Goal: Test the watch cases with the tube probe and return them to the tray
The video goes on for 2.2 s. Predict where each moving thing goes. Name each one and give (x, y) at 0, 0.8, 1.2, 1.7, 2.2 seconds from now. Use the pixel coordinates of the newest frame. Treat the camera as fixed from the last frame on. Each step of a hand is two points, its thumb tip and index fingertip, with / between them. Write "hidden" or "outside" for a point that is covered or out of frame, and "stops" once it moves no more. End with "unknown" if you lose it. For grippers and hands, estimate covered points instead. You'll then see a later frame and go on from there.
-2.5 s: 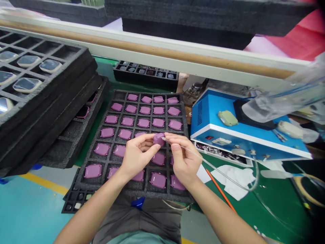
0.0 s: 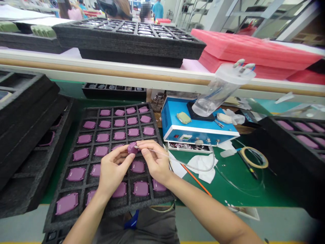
purple watch case: (133, 148) (132, 148) (132, 148) (132, 148) (91, 115)
left hand: (137, 154)/(133, 147) (136, 155)/(133, 147) (136, 154)/(132, 147) (135, 154)/(133, 146) (99, 113)/(97, 111)
right hand: (143, 149)/(138, 150) (143, 149)/(138, 150) (143, 149)/(138, 149) (143, 149)/(138, 150) (148, 145)/(143, 143)

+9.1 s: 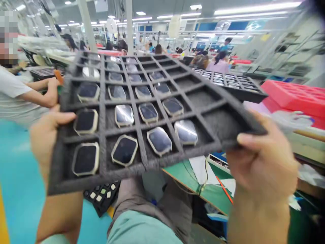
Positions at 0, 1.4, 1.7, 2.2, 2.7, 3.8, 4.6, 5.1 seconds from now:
clear tube probe: hidden hidden hidden (226, 218) (205, 142) (212, 144) stops
black foam tray of beige cases: (145, 105) (174, 133) (176, 131) (176, 136) stops
beige watch case: (186, 132) (186, 132) (186, 132) (186, 132) hidden (205, 127) (209, 129) (207, 130)
right hand: (235, 135)/(241, 112) (203, 160)/(211, 159) (232, 177)/(237, 182) (251, 210)/(244, 221) (212, 148)/(210, 145) (212, 145)/(210, 141) stops

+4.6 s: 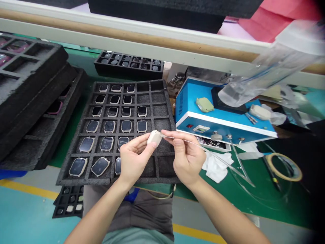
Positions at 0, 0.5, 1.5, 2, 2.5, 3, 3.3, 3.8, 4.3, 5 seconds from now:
clear tube probe: (178, 139) (176, 139) (177, 138) (181, 138) (182, 138) (181, 138) (181, 138) (181, 138) (181, 137) (193, 135)
beige watch case: (155, 138) (154, 138) (156, 137) (158, 137) (158, 137) (157, 137) (157, 137) (156, 138) (156, 137) (167, 163)
left hand: (159, 142)/(155, 133) (159, 143)/(155, 133) (159, 143)/(155, 133) (161, 142)/(154, 132) (160, 142)/(156, 133) (160, 142)/(156, 133) (160, 143)/(156, 133) (160, 143)/(156, 133) (160, 143)/(155, 133) (150, 144)/(145, 143)
right hand: (176, 139)/(170, 135) (175, 139)/(169, 136) (175, 138)/(168, 135) (175, 137)/(168, 135) (175, 138)/(168, 135) (175, 137)/(168, 135) (175, 137)/(168, 135) (175, 137)/(168, 136) (175, 138)/(168, 136) (190, 134)/(181, 132)

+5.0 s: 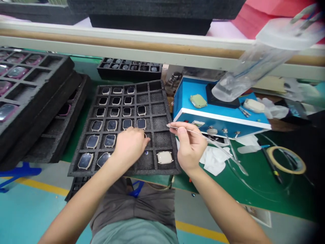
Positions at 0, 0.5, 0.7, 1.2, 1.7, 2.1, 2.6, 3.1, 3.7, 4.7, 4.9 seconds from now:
clear tube probe: (184, 129) (178, 131) (175, 132) stops
beige watch case: (144, 138) (150, 128) (154, 130) (156, 133) stops
left hand: (149, 140)/(145, 140) (151, 128)/(149, 126) (157, 131)/(153, 128) (157, 134)/(155, 130) stops
right hand: (181, 128)/(173, 127) (175, 131)/(168, 128) (172, 133)/(166, 130) stops

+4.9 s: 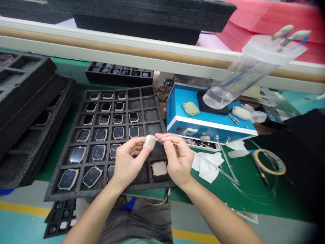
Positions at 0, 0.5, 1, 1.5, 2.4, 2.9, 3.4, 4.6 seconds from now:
clear tube probe: (171, 142) (172, 144) (183, 142) (174, 142) (169, 143) (170, 142) stops
beige watch case: (150, 142) (150, 142) (158, 149) stops
beige watch case: (134, 131) (134, 131) (140, 133) (147, 135) (143, 141) (145, 138) stops
left hand: (153, 146)/(151, 140) (153, 145)/(151, 139) (146, 142)/(148, 136) (145, 137)/(146, 128) (149, 141)/(146, 136) (151, 139)/(147, 135) stops
right hand: (168, 142)/(161, 141) (168, 142)/(161, 142) (178, 139)/(172, 138) (174, 140)/(165, 139) (168, 143)/(161, 141) stops

